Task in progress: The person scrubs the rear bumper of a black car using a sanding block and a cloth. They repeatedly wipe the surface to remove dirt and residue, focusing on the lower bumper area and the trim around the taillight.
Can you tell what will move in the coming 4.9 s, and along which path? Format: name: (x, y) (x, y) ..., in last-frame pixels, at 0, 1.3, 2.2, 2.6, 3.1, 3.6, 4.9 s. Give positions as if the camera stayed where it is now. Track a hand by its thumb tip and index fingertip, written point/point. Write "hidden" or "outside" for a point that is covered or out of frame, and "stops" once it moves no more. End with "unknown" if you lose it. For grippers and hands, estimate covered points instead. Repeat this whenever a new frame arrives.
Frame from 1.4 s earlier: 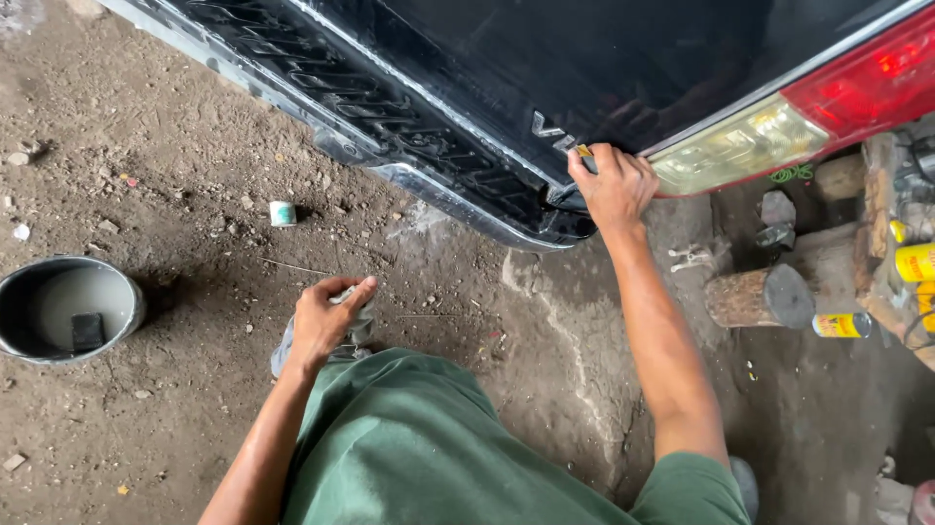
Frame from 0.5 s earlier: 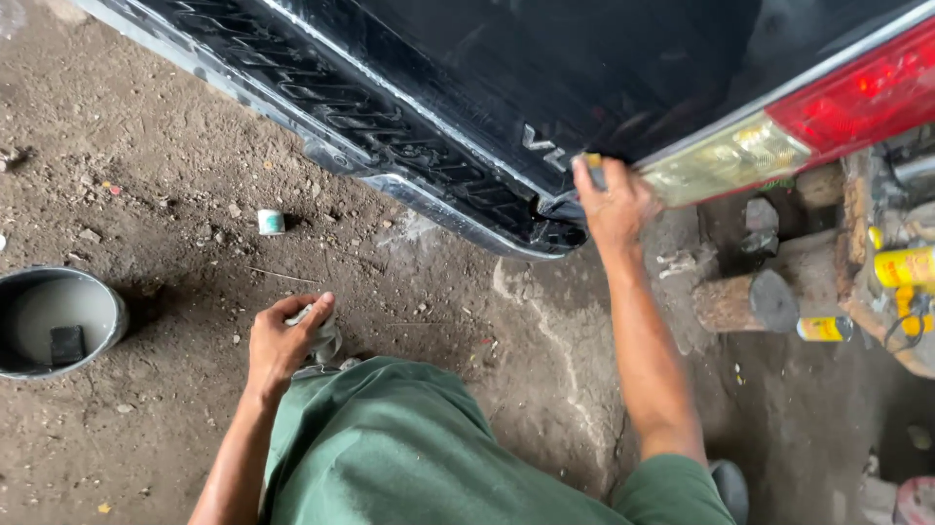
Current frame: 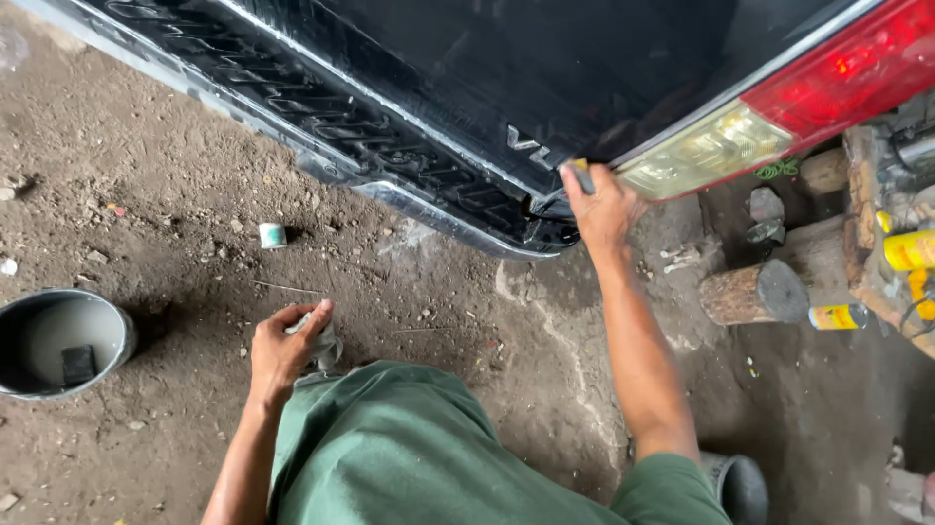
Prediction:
yellow sanding block wrapped in grey sandpaper: (581, 174) (575, 165) (586, 162) (574, 146) (558, 141) (554, 153) (493, 202)
crumpled grey cloth: (316, 337) (333, 336) (362, 289) (543, 108) (673, 107) (672, 106) (383, 236)
left hand: (328, 305)/(319, 310) (343, 303)/(339, 307) (331, 231)/(373, 255) (537, 146)/(554, 113) (640, 122)/(645, 109) (640, 128)/(652, 118) (402, 247)/(389, 225)
right hand: (564, 165)/(585, 171) (561, 154)/(579, 161) (563, 155)/(580, 160) (558, 147)/(581, 159) (549, 144)/(569, 152) (539, 144)/(553, 138) (492, 189)/(501, 190)

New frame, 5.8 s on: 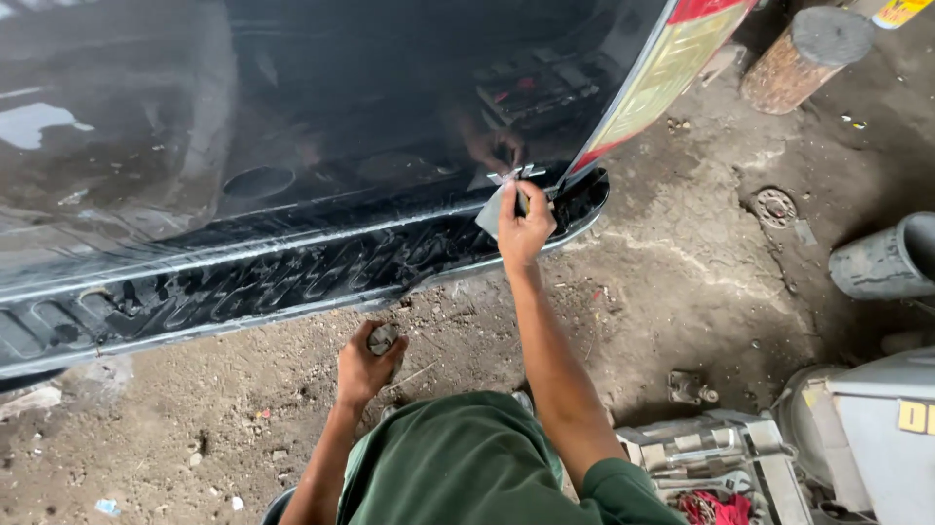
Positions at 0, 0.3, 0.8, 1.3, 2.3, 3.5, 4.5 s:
yellow sanding block wrapped in grey sandpaper: (507, 204) (509, 202) (511, 188) (512, 184) (458, 296) (491, 286) (520, 193)
crumpled grey cloth: (383, 338) (388, 337) (393, 337) (391, 343) (425, 323) (457, 301) (407, 357)
left hand: (402, 343)/(385, 331) (409, 342)/(392, 332) (414, 344)/(396, 334) (415, 344)/(396, 335) (444, 321)/(433, 310) (465, 321)/(478, 285) (428, 355)/(417, 328)
right hand: (512, 181)/(522, 181) (510, 179)/(518, 178) (513, 167)/(521, 170) (509, 168)/(516, 169) (472, 297)/(456, 296) (483, 307)/(475, 272) (505, 179)/(523, 176)

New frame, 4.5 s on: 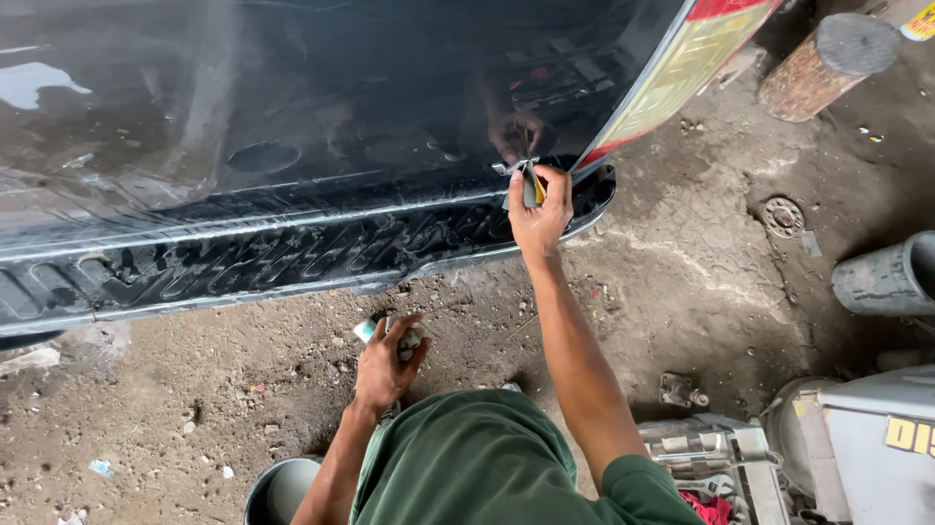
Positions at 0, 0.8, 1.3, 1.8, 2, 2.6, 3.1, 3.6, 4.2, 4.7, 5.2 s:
yellow sanding block wrapped in grey sandpaper: (532, 187) (534, 193) (518, 202) (523, 198) (529, 194) (538, 191) (545, 193) (539, 194) (536, 193) (533, 206) (535, 198)
crumpled grey cloth: (408, 343) (402, 346) (401, 344) (399, 345) (397, 350) (402, 349) (404, 349) (412, 340) (408, 343) (412, 349) (405, 362)
left hand: (428, 342)/(419, 314) (424, 342)/(413, 319) (423, 345)/(413, 322) (418, 346)/(406, 324) (420, 349)/(407, 328) (424, 349)/(412, 331) (424, 348)/(412, 331) (433, 342)/(421, 323) (428, 348)/(414, 330) (433, 353)/(422, 334) (425, 358)/(414, 339)
right hand: (517, 172)/(536, 170) (527, 173)/(534, 172) (516, 179)/(522, 177) (524, 178)/(528, 174) (526, 177)/(530, 173) (532, 170)/(542, 166) (540, 170)/(552, 177) (531, 172)/(541, 180) (532, 170)/(542, 175) (524, 181)/(536, 186) (528, 174)/(539, 179)

